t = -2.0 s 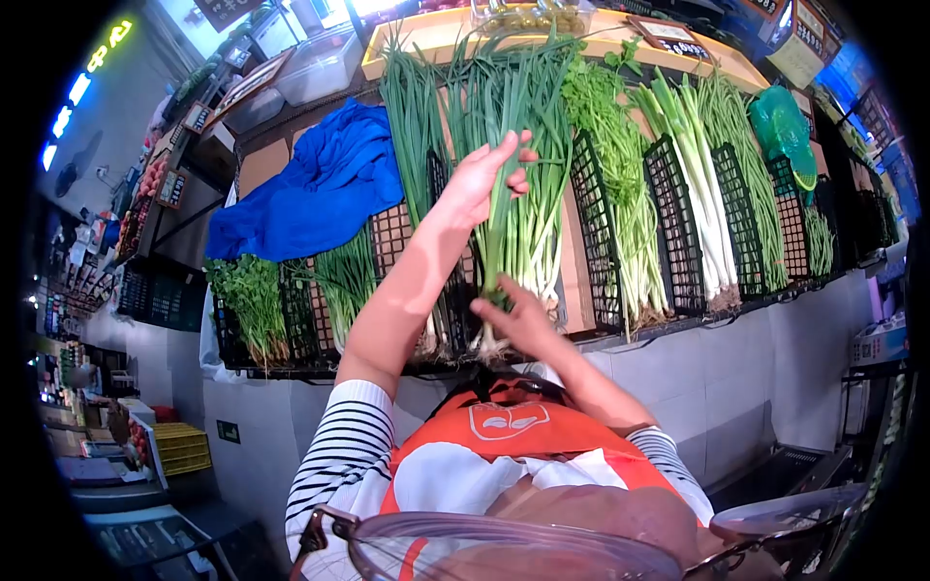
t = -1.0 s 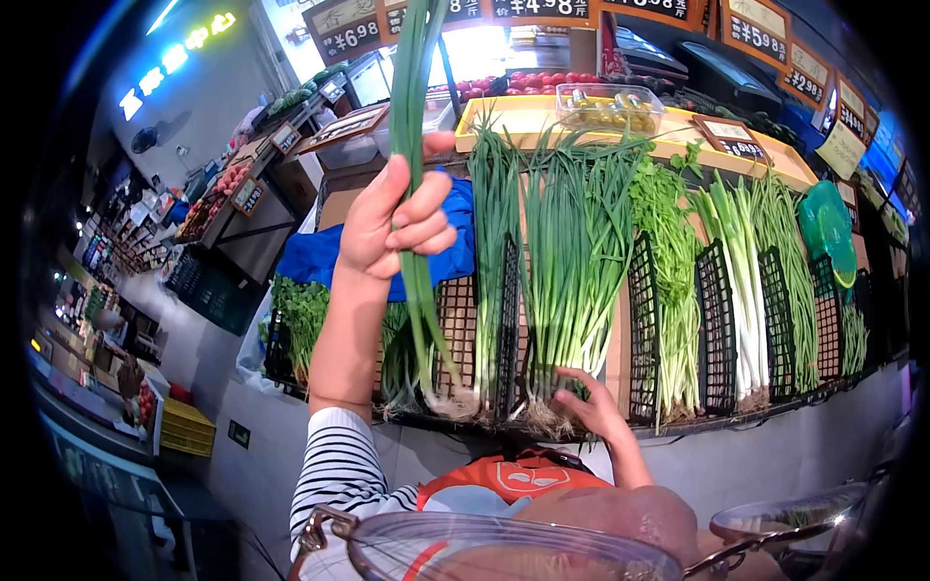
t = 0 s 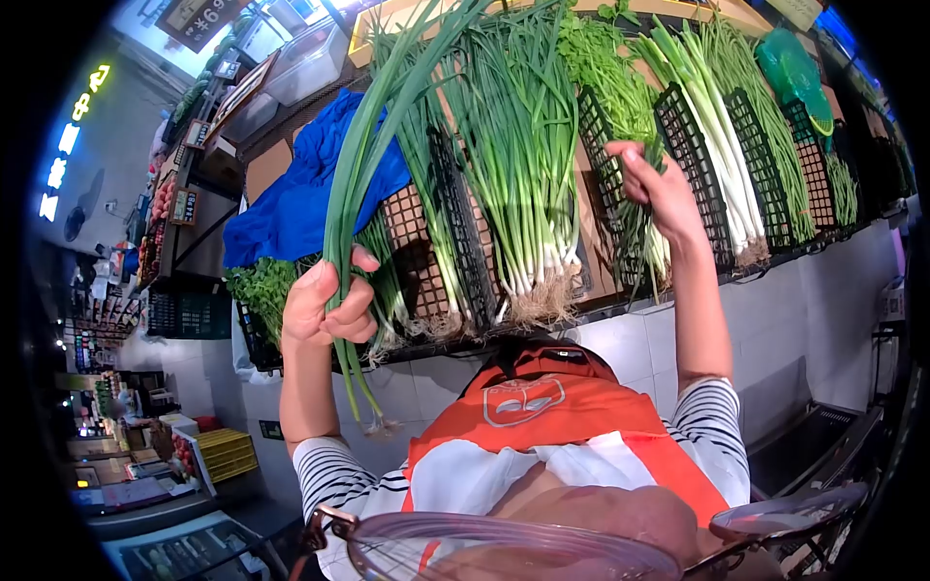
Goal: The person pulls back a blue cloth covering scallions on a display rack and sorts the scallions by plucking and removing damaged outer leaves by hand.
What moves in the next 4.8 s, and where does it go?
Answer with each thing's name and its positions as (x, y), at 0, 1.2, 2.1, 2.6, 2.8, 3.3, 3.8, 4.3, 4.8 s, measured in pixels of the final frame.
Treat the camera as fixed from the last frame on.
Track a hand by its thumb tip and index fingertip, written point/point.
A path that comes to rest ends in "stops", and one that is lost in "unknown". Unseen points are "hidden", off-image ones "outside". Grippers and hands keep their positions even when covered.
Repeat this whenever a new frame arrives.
small bunch of scallions: (346, 203) (378, 220) (352, 226) (348, 228) (348, 228) (212, 214) (423, 166) (425, 194) (425, 194)
handful of torn scallion leaves: (642, 196) (582, 92) (587, 182) (581, 183) (581, 184) (593, 194) (619, 238) (618, 255) (607, 259)
left hand: (316, 264)/(369, 263) (350, 291)/(397, 292) (327, 294)/(372, 292) (326, 297)/(370, 298) (325, 296)/(368, 297) (152, 145)/(176, 104) (428, 148)/(419, 143) (406, 220)/(387, 203) (446, 265)/(416, 238)
right hand: (626, 152)/(609, 151) (554, 52)/(544, 58) (561, 130)/(548, 136) (554, 134)/(538, 139) (554, 134)/(540, 140) (573, 146)/(559, 150) (607, 185)/(595, 190) (611, 202)/(598, 204) (586, 226)/(578, 225)

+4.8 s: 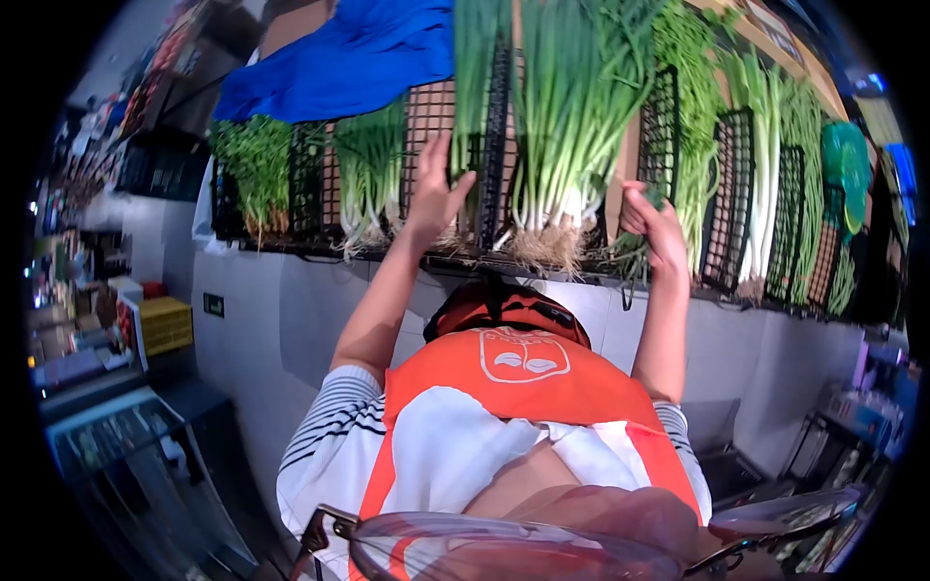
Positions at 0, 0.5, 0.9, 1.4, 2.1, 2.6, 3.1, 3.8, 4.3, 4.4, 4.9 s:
small bunch of scallions: hidden (609, 142) (611, 138) (621, 103) (465, 179) (469, 213) (469, 211) (441, 239) (426, 241) (423, 241) (417, 242)
handful of torn scallion leaves: (639, 232) (593, 170) (610, 163) (611, 177) (645, 234) (640, 226) (658, 227) (666, 223) (596, 105) (583, 108) (595, 104)
left hand: (468, 174)/(447, 134) (498, 186)/(501, 166) (487, 190)/(494, 175) (585, 105)/(588, 99) (410, 229)/(412, 225) (416, 256)/(414, 263) (415, 254)/(409, 264) (390, 274)/(384, 283) (378, 273)/(371, 281) stops
right hand: (632, 192)/(623, 187) (567, 170)/(590, 170) (593, 164)/(599, 159) (583, 164)/(580, 148) (625, 218)/(617, 205) (623, 209)/(623, 204) (643, 211)/(646, 211) (649, 203)/(653, 203) (601, 109)/(589, 91) (593, 112)/(575, 96) (613, 102)/(594, 90)

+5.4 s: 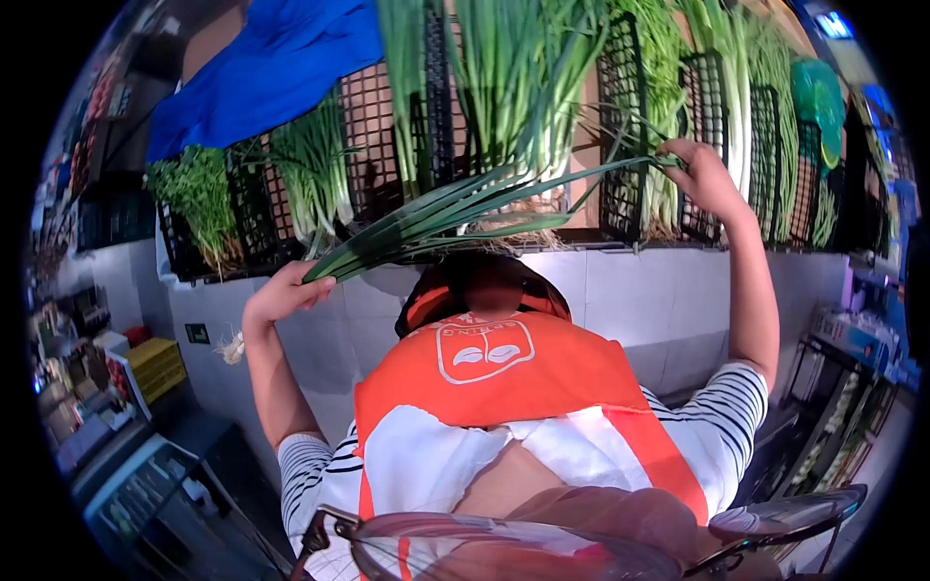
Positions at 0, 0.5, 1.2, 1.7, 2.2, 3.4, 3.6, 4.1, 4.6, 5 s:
small bunch of scallions: (381, 238) (426, 227) (424, 221) (416, 221) (412, 222) (460, 225) (452, 230) (448, 235) (447, 236) (436, 239)
handful of torn scallion leaves: (666, 160) (679, 149) (675, 144) (699, 149) (738, 164) (668, 179) (719, 187) (759, 183) (732, 174) (719, 185)
left hand: (333, 284)/(322, 296) (359, 266)/(342, 279) (366, 258)/(347, 273) (365, 254)/(347, 269) (360, 258)/(342, 270) (404, 264)/(390, 270) (392, 260)/(377, 268) (391, 268)/(379, 275) (392, 268)/(374, 277) (388, 274)/(372, 280)
right hand: (670, 167)/(664, 146) (671, 141)/(670, 145) (665, 142)/(676, 134) (689, 136)/(687, 140) (740, 154)/(733, 126) (666, 176)/(668, 168) (708, 178)/(704, 176) (753, 166)/(746, 158) (724, 160)/(715, 152) (733, 164)/(721, 175)

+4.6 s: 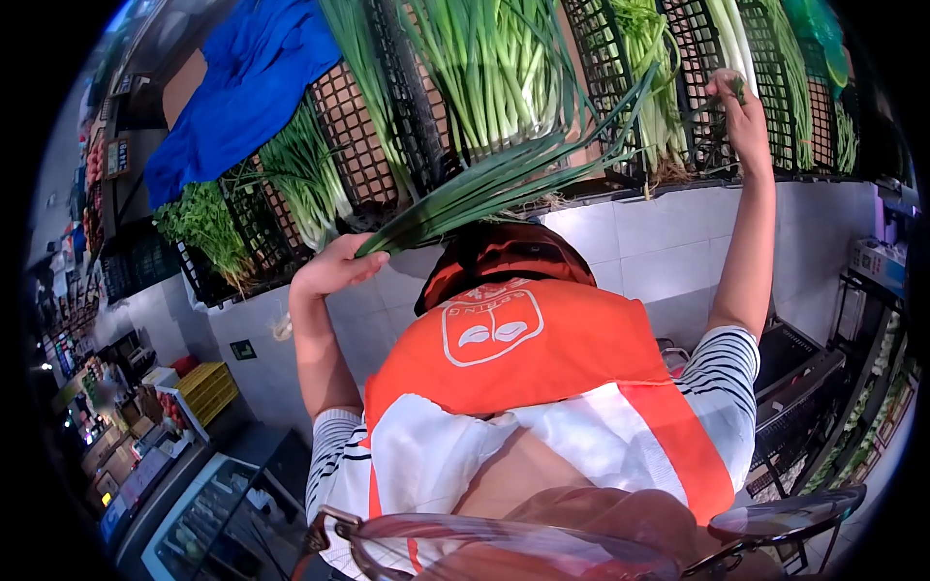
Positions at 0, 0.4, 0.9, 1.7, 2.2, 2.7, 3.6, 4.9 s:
small bunch of scallions: (430, 215) (419, 220) (138, 139) (354, 86) (354, 86) (354, 86) hidden hidden
long leafy scallion: hidden hidden hidden hidden (475, 47) outside (323, 126) (362, 158)
handful of torn scallion leaves: (734, 96) (722, 111) (823, 179) (570, 129) (485, 79) (518, 130) (676, 120) (726, 67)
left hand: (387, 257)/(372, 269) (384, 263)/(371, 272) (139, 114)/(152, 72) (376, 121)/(332, 101) (339, 174)/(314, 156) (469, 46)/(482, 18) (315, 228)/(348, 196) (347, 274)/(383, 249)
right hand: (721, 81)/(709, 75) (733, 85)/(722, 99) (889, 200)/(861, 181) (539, 112)/(539, 106) (474, 99)/(501, 84) (477, 139)/(497, 118) (649, 95)/(647, 84) (756, 12)/(736, 22)

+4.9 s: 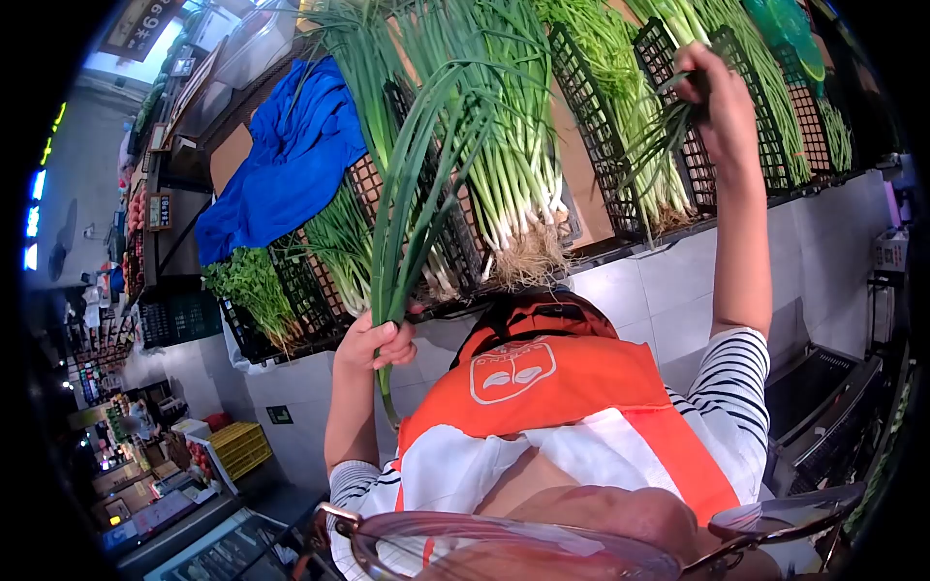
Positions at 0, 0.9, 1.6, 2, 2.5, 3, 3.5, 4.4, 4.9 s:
long leafy scallion: (398, 232) (403, 220) (407, 213) (390, 216) (337, 223) (377, 228) (393, 235) (327, 230) (327, 222)
handful of torn scallion leaves: (680, 109) (529, 122) (501, 127) (584, 89) (662, 164) (575, 39) (525, 22) (711, 154) (680, 144)
left hand: (387, 327)/(417, 307) (388, 323)/(418, 306) (387, 327)/(417, 309) (378, 324)/(405, 304) (346, 326)/(370, 302) (370, 335)/(399, 315) (380, 343)/(411, 325) (338, 330)/(363, 304) (338, 324)/(363, 296)
right hand: (693, 46)/(680, 63) (538, 132)/(495, 97) (500, 135)/(487, 110) (557, 85)/(552, 88) (684, 106)/(672, 116) (544, 46)/(529, 35) (500, 40)/(497, 37) (753, 106)/(748, 112) (684, 87)/(655, 70)

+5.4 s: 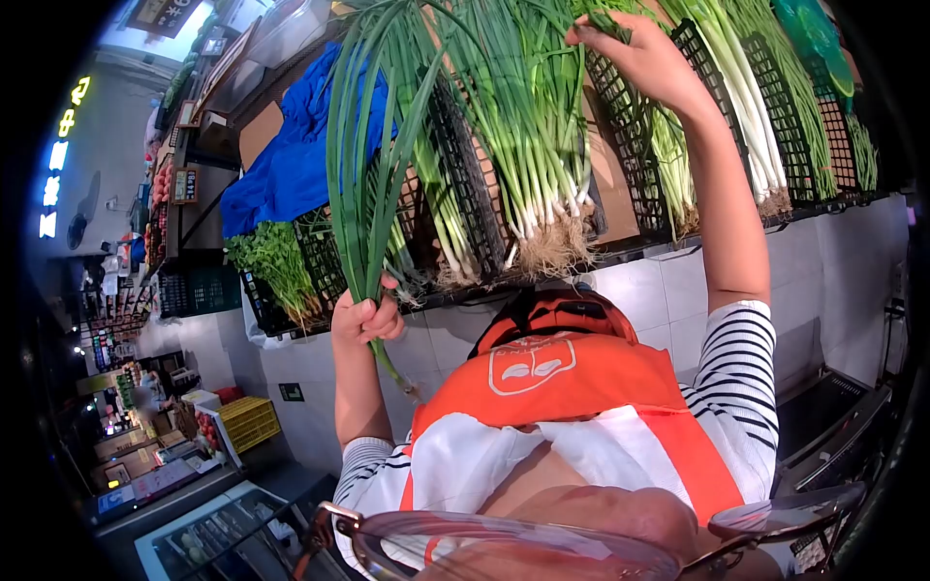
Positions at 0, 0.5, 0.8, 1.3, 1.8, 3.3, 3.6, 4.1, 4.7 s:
long leafy scallion: (360, 206) (417, 215) (398, 216) (396, 211) (384, 212) (418, 158) stops
long leafy scallion: hidden hidden hidden hidden hidden hidden (542, 138) (549, 91) (594, 53)
handful of torn scallion leaves: (607, 32) (667, 52) (691, 49) (570, 93) (587, 105) (620, 191) (544, 164) (573, 127) (622, 121)
left hand: (363, 305)/(391, 280) (386, 315)/(417, 296) (383, 315)/(414, 296) (384, 311)/(415, 291) (378, 310)/(406, 290) (432, 187)/(406, 162) (440, 225)/(417, 200) (439, 225)/(427, 203) (548, 181)/(561, 169)
right hand: (582, 33)/(573, 30) outside/(651, 1) outside (545, 88)/(526, 81) (568, 87)/(569, 91) (587, 180)/(597, 183) (524, 175)/(553, 162) (549, 133)/(553, 123) (585, 116)/(590, 105)

